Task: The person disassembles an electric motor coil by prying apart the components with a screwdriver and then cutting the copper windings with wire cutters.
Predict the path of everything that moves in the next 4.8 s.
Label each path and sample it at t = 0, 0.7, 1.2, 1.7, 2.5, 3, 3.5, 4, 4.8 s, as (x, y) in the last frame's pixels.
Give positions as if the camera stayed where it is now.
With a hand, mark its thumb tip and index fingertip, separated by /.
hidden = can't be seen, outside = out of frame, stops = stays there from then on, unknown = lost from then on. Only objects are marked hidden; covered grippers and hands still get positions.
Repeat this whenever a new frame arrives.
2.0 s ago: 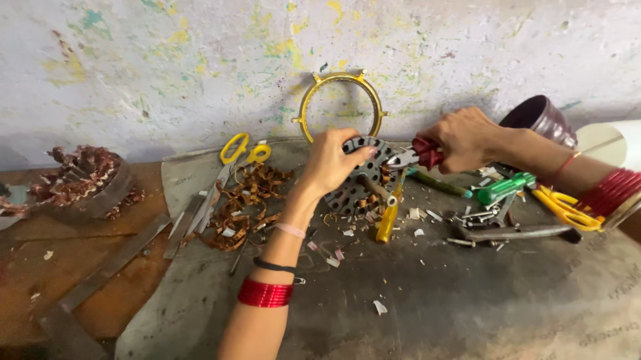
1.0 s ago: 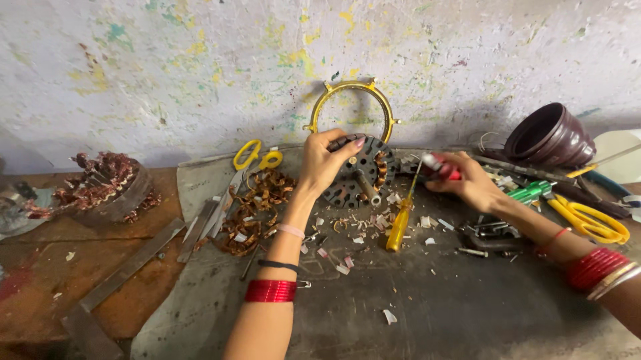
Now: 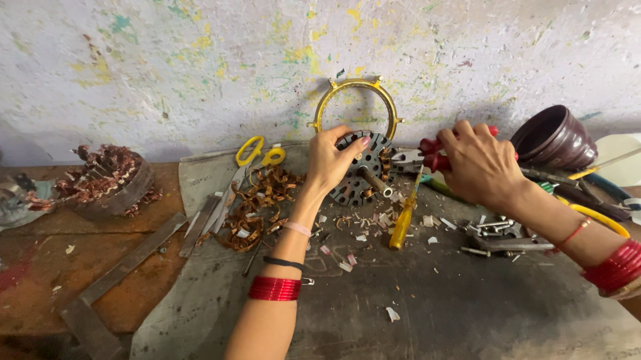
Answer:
left hand: (368, 141)/(364, 139) (377, 143)/(372, 142) (374, 140)/(372, 133) (371, 138)/(367, 133) (377, 142)/(371, 139) (382, 147)/(375, 144) stops
right hand: (443, 169)/(449, 139) (443, 165)/(456, 141) (433, 160)/(461, 150) (451, 149)/(468, 147) (438, 159)/(461, 144) (440, 160)/(452, 151) (452, 159)/(460, 141) (446, 155)/(460, 133) (452, 151)/(468, 137)

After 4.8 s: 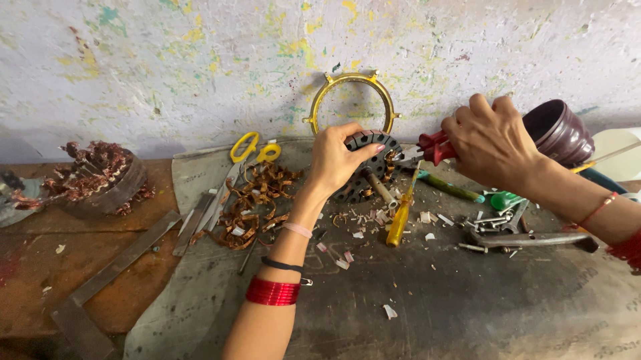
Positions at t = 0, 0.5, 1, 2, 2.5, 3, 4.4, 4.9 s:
round motor stator with shaft and copper windings: (364, 167) (363, 168) (364, 167) (362, 166) (363, 166) (355, 165) (351, 172) (351, 174)
red-handled cutting pliers: (433, 149) (431, 152) (430, 154) (429, 153) (430, 155) (425, 161) (409, 143) (412, 140)
left hand: (381, 147)/(373, 139) (381, 145)/(373, 136) (381, 146)/(368, 140) (381, 146)/(368, 139) (382, 146)/(375, 137) (368, 143)/(364, 136) (352, 142)/(333, 136) (353, 144)/(348, 141)
right hand: (449, 146)/(465, 133) (459, 150)/(465, 135) (445, 152)/(460, 141) (461, 155)/(461, 141) (452, 154)/(458, 142) (429, 148)/(449, 134) (435, 134)/(425, 106) (430, 124)/(425, 102)

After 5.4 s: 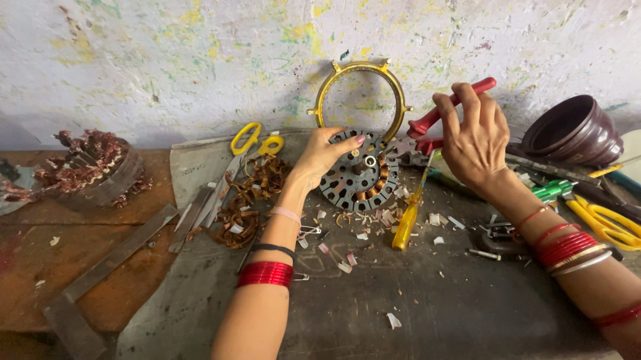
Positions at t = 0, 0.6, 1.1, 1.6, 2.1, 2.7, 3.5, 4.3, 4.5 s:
red-handled cutting pliers: (422, 137) (419, 143) (420, 143) (420, 145) (423, 150) (423, 150) (436, 151) (486, 134) (479, 138)
left hand: (363, 141)/(353, 134) (363, 139)/(357, 137) (363, 138)/(345, 132) (364, 137)/(359, 138) (367, 142)/(359, 138) (365, 145)/(361, 141) (376, 145)/(370, 140) stops
right hand: (449, 122)/(439, 95) (431, 135)/(437, 105) (417, 140)/(441, 112) (421, 146)/(439, 114) (433, 155)/(440, 130) (447, 154)/(453, 142) (476, 168)/(457, 166) (466, 147)/(464, 147) (459, 169)/(460, 152)

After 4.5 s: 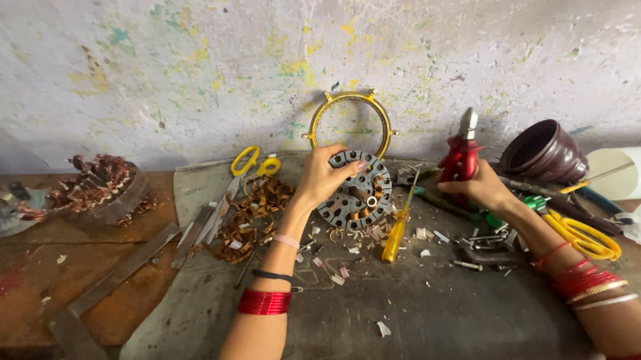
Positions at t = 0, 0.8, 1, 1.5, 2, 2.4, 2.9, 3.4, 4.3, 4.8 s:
red-handled cutting pliers: (461, 157) (423, 186) (422, 183) (420, 183) (421, 187) (421, 193) (423, 187) (419, 185) (418, 189) (419, 191)
right hand: (444, 185)/(445, 170) (456, 195)/(441, 164) (454, 195)/(441, 161) (451, 201)/(442, 154) (448, 197)/(447, 158) (432, 210)/(426, 185) (433, 202)/(433, 182) (427, 198)/(437, 177) (423, 204)/(433, 180) (428, 205)/(433, 184)

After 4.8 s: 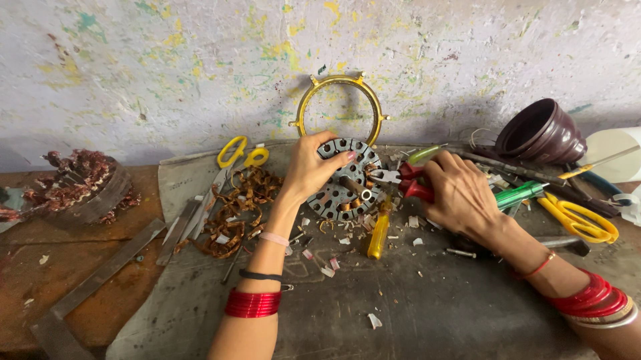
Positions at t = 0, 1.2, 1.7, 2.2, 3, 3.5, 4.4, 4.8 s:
round motor stator with shaft and copper windings: (344, 180) (348, 181) (349, 180) (353, 181) (353, 182) stops
red-handled cutting pliers: (410, 180) (419, 182) (433, 172) (426, 173) (421, 176) (420, 178) (424, 185) (425, 181)
left hand: (352, 156)/(347, 143) (359, 152)/(360, 145) (357, 148)/(357, 143) (363, 150)/(359, 144) (365, 152)/(360, 147) (369, 152)/(365, 145) (376, 159)/(363, 152) (373, 159)/(363, 149)
right hand: (418, 194)/(423, 172) (431, 185)/(436, 167) (436, 171)/(445, 151) (439, 183)/(436, 153) (433, 187)/(438, 156) (431, 191)/(435, 164) (432, 192)/(432, 180) (439, 189)/(437, 168)

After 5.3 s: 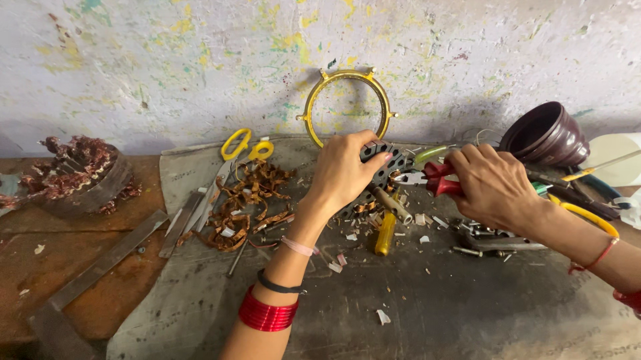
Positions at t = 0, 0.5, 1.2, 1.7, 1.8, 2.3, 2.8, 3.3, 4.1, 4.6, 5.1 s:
left hand: (390, 155)/(377, 146) (389, 153)/(377, 145) (386, 155)/(374, 145) (386, 156)/(375, 145) (384, 150)/(374, 141) (376, 143)/(369, 142) (380, 145)/(373, 142) (385, 149)/(376, 142) (385, 147)/(377, 141) (388, 149)/(375, 144) (383, 148)/(372, 143)
right hand: (447, 190)/(455, 163) (449, 191)/(456, 172) (452, 182)/(451, 163) (447, 186)/(428, 161) (443, 185)/(427, 161) (453, 189)/(456, 163) (454, 187)/(455, 158) (447, 189)/(450, 161) (446, 200)/(462, 177) (448, 191)/(455, 184) (452, 188)/(454, 171)

